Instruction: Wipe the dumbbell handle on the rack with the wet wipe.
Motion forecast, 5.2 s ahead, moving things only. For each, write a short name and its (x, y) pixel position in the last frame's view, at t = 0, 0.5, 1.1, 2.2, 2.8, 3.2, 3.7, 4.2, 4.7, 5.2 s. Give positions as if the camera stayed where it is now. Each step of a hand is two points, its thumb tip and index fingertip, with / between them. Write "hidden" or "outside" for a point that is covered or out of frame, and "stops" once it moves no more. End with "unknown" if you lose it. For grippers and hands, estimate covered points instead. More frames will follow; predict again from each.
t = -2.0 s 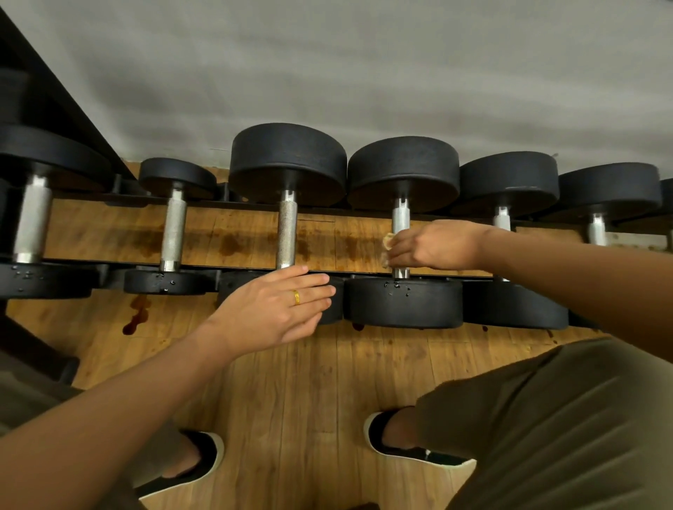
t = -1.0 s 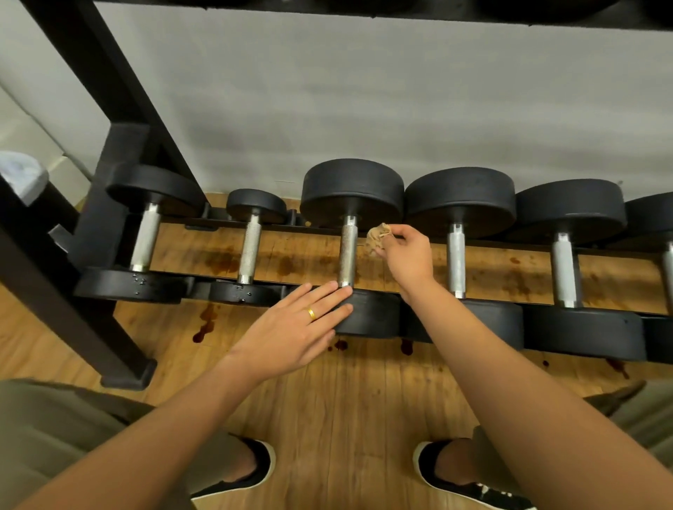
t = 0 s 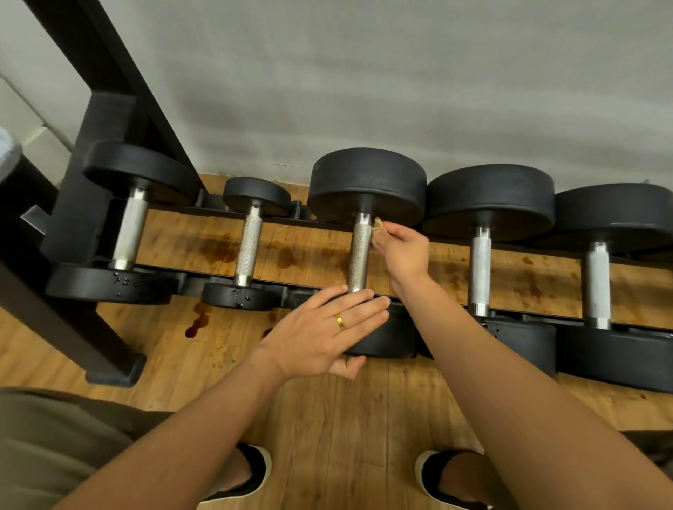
crumpled stained wet wipe: (377, 226) (376, 221) (374, 251) (371, 281) (376, 238) (372, 262) (368, 283) (367, 282) (376, 244) (364, 227)
left hand: (367, 346)/(380, 304) (366, 346)/(379, 303) (367, 344)/(381, 302) (365, 343)/(378, 300) (365, 344)/(378, 300) (368, 345)/(380, 301) (368, 344)/(379, 300) (369, 344)/(380, 299) (364, 354)/(391, 322) (359, 370)/(382, 320)
right hand: (377, 231)/(378, 226) (375, 228)/(375, 225) (373, 246)/(370, 241) (372, 279)/(370, 272) (379, 240)/(380, 234) (368, 256)/(369, 252) (365, 283)/(367, 277) (362, 285)/(366, 280) (380, 242)/(380, 238) (377, 234)/(366, 218)

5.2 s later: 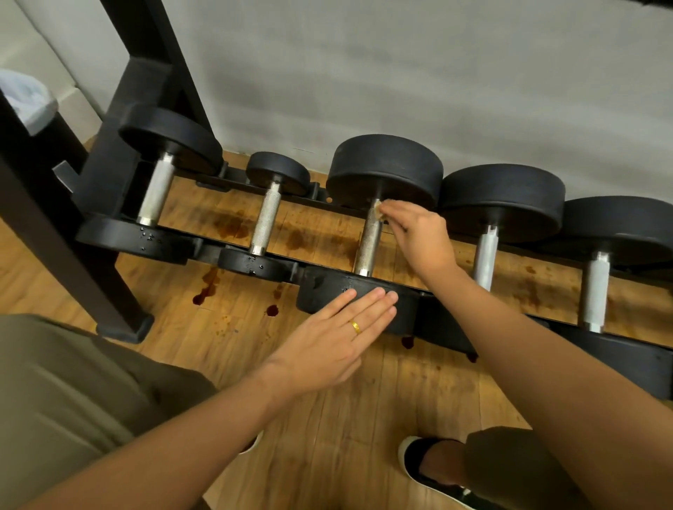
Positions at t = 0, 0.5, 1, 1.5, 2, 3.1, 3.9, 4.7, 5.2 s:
right hand: (391, 219)/(382, 203) (405, 260)/(381, 225) (414, 252)/(372, 220) (398, 259)/(367, 253) (400, 260)/(365, 254) (389, 241)/(356, 235) (387, 227)/(356, 218) (369, 262)/(344, 256) (376, 270)/(348, 272)

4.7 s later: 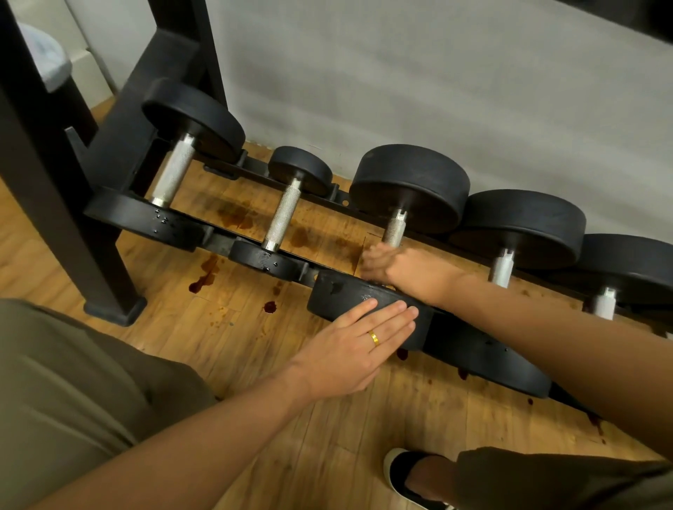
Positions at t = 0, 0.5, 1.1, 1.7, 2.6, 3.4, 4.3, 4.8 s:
crumpled stained wet wipe: hidden hidden hidden (367, 251) (360, 211) (310, 204) (308, 195) (303, 197)
left hand: (377, 352)/(406, 314) (377, 352)/(406, 313) (379, 353)/(405, 314) (378, 352)/(405, 314) (316, 329)/(344, 289) (134, 222)/(145, 179) (138, 223)/(158, 192) (138, 225)/(159, 192)
right hand: (385, 272)/(360, 262) (392, 281)/(363, 279) (404, 238)/(368, 224) (391, 259)/(357, 250) (369, 210)/(359, 196) (310, 199)/(317, 194) (305, 194)/(310, 191) (306, 188)/(306, 187)

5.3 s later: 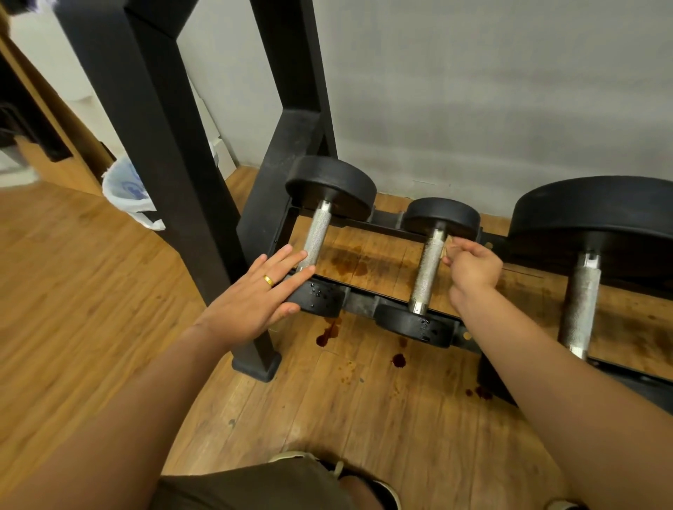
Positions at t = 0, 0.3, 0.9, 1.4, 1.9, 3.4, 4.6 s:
crumpled stained wet wipe: (449, 250) (446, 257) (444, 269) (439, 279) (444, 259) (431, 288) (429, 288)
right hand: (453, 244)/(451, 237) (449, 250)/(447, 241) (446, 262)/(445, 253) (443, 273)/(441, 264) (445, 256)/(450, 251) (430, 287)/(430, 284) (431, 285)/(428, 281)

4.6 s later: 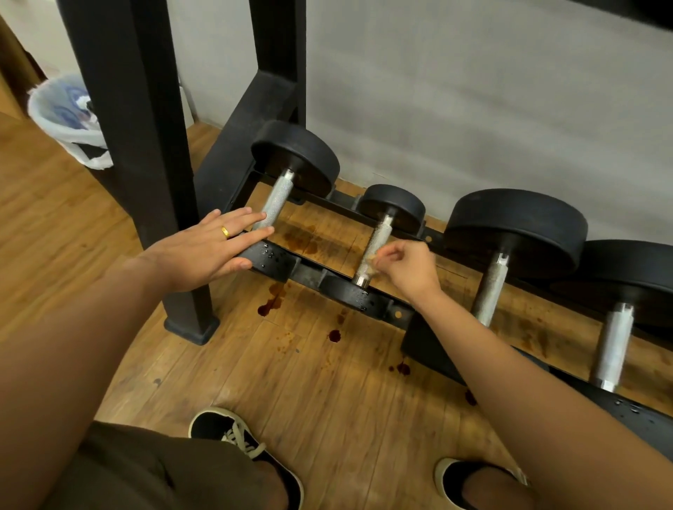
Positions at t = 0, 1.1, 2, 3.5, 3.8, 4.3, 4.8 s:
right hand: (375, 263)/(373, 259) (398, 272)/(365, 262) (390, 286)/(358, 276) (383, 253)/(347, 248) (371, 277)/(339, 273) (382, 265)/(346, 257) (381, 257)/(350, 238)

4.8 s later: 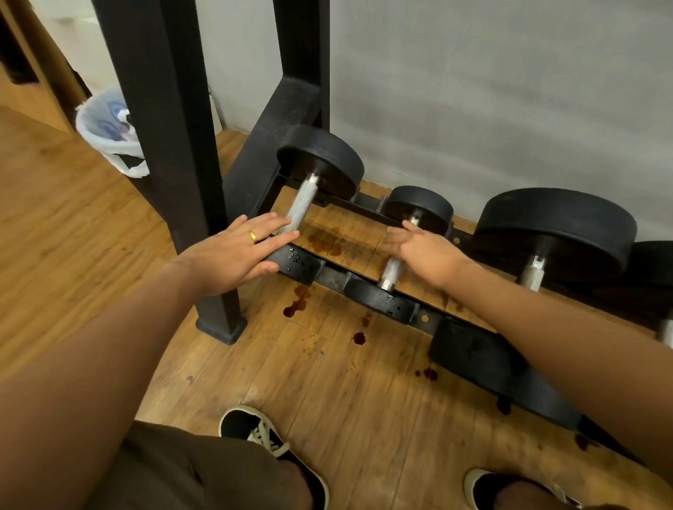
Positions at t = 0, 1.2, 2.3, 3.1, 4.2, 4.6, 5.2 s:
crumpled stained wet wipe: hidden (354, 219) (313, 213) (315, 205) (302, 230) (301, 232) (309, 193)
left hand: (278, 259)/(294, 229) (277, 252)/(285, 214) (284, 248)/(292, 225) (255, 268)/(266, 232) (260, 279)/(270, 233) stops
right hand: (407, 260)/(375, 240) (355, 217)/(352, 207) (313, 203)/(312, 196) (315, 197)/(316, 188) (301, 227)/(304, 218) (298, 231)/(300, 221) (309, 187)/(311, 182)

